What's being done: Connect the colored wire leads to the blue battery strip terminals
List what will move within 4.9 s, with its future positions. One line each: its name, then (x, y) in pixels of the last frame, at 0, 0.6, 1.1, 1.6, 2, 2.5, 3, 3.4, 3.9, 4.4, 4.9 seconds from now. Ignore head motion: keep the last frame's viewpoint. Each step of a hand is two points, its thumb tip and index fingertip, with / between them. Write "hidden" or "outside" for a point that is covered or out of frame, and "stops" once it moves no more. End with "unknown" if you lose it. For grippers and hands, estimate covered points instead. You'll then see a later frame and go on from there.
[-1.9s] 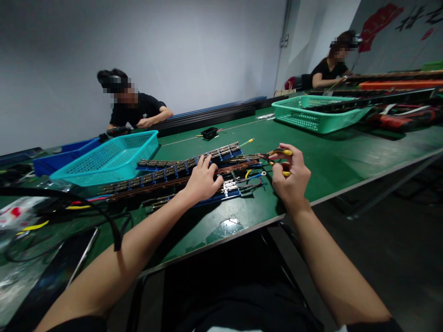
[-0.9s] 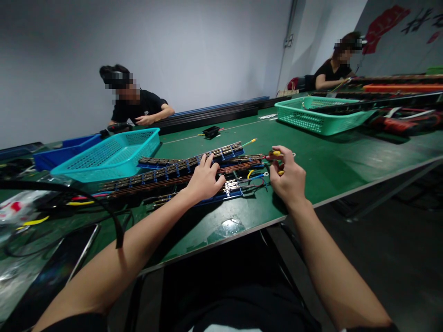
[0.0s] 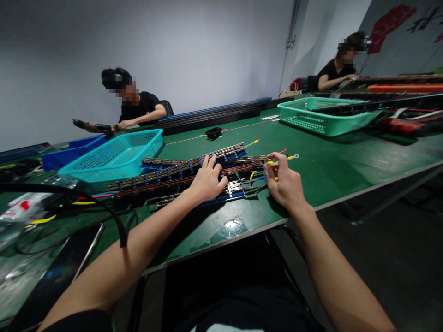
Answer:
yellow-handled pliers: (271, 166) (289, 166) (287, 169) (283, 172) (276, 170) (258, 179) (271, 176) (286, 171) (292, 180) (279, 190) (263, 202)
right hand: (265, 168)/(266, 158) (294, 170)/(301, 154) (301, 172)/(305, 154) (277, 170)/(280, 162) (271, 172)/(271, 161) (267, 186)/(252, 174) (270, 181)/(263, 168) (281, 171)/(283, 161) (293, 186)/(301, 168) (274, 198)/(273, 178) (265, 205)/(251, 192)

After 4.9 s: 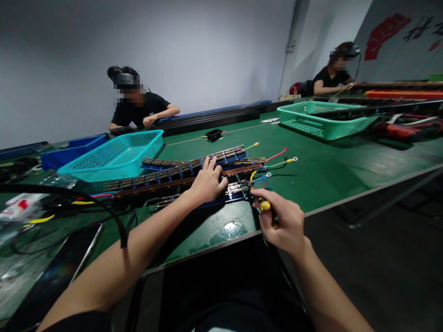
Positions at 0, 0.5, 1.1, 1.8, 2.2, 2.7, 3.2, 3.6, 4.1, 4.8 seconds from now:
yellow-handled pliers: (263, 204) (254, 209) (254, 210) (267, 200) (280, 207) (269, 216) (251, 216) (256, 216) (276, 206) (274, 213)
right hand: (265, 207)/(251, 194) (258, 215)/(241, 205) (257, 218)/(241, 206) (262, 207)/(259, 189) (279, 222)/(287, 195) (266, 222)/(262, 205) (256, 231)/(237, 227) (261, 229)/(248, 219) (276, 220)/(277, 197) (275, 222)/(276, 203)

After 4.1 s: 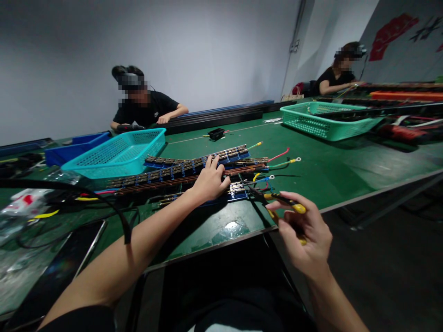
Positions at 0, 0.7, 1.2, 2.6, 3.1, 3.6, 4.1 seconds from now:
yellow-handled pliers: (279, 206) (278, 212) (274, 214) (254, 222) (255, 222) (273, 217) (269, 218)
right hand: (279, 220)/(281, 197) (278, 222)/(279, 202) (269, 224)/(270, 205) (263, 238)/(241, 230) (263, 239)/(241, 231) (267, 229)/(264, 221) (267, 227)/(267, 223)

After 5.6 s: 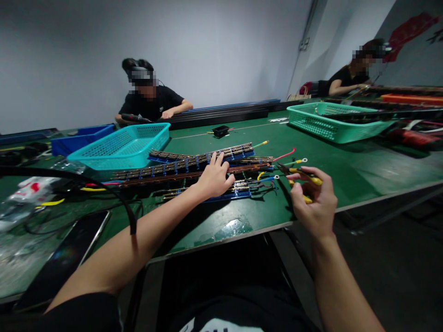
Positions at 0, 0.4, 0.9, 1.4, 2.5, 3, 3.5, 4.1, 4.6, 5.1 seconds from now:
yellow-handled pliers: (299, 180) (301, 183) (296, 173) (288, 181) (296, 175) (305, 171) (298, 170) (289, 176) (282, 178) (283, 177)
right hand: (292, 185)/(301, 168) (295, 189)/(304, 171) (289, 180)/(291, 162) (285, 188)/(278, 171) (289, 184)/(295, 166) (297, 180)/(307, 160) (291, 177)/(296, 157) (285, 181)/(283, 165) (285, 185)/(273, 171) (285, 183)/(276, 170)

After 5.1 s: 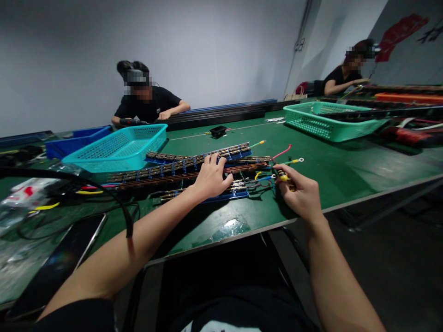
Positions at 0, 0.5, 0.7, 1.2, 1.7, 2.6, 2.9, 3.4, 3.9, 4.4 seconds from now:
yellow-handled pliers: (280, 176) (291, 174) (284, 172) (265, 158) (263, 164) (262, 165) (265, 163) (266, 163) (281, 170) (289, 185)
left hand: (230, 174)/(226, 163) (230, 174)/(226, 161) (230, 174)/(225, 161) (230, 174)/(224, 161) (230, 174)/(224, 161) (230, 173)/(224, 165) (231, 171)/(224, 166) (229, 166)/(224, 166) (225, 160)/(225, 164) (217, 147)/(224, 166)
right hand: (282, 182)/(273, 169) (286, 181)/(289, 162) (279, 183)/(285, 162) (264, 166)/(261, 146) (265, 170)/(256, 156) (264, 171)/(253, 158) (264, 170)/(258, 156) (264, 170)/(260, 156) (275, 176)/(282, 157) (298, 191)/(298, 176)

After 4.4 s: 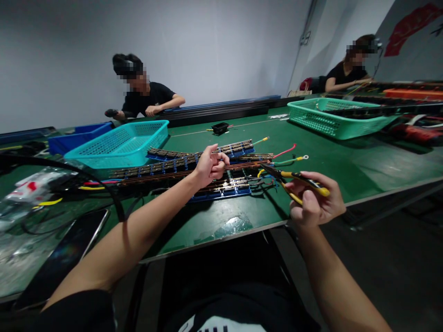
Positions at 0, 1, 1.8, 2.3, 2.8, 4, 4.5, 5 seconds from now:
yellow-handled pliers: (294, 184) (296, 192) (299, 195) (302, 198) (287, 195) (279, 206) (289, 196) (311, 193)
left hand: (219, 144)/(227, 163) (234, 156)/(232, 164) (229, 165)/(223, 169) (223, 162)/(220, 159) (226, 163)/(218, 150) unknown
right hand: (304, 189)/(304, 174) (320, 201)/(309, 183) (325, 209)/(313, 187) (330, 213)/(320, 188) (292, 210)/(295, 188) (275, 217)/(269, 197) (281, 205)/(286, 185) (291, 204)/(330, 182)

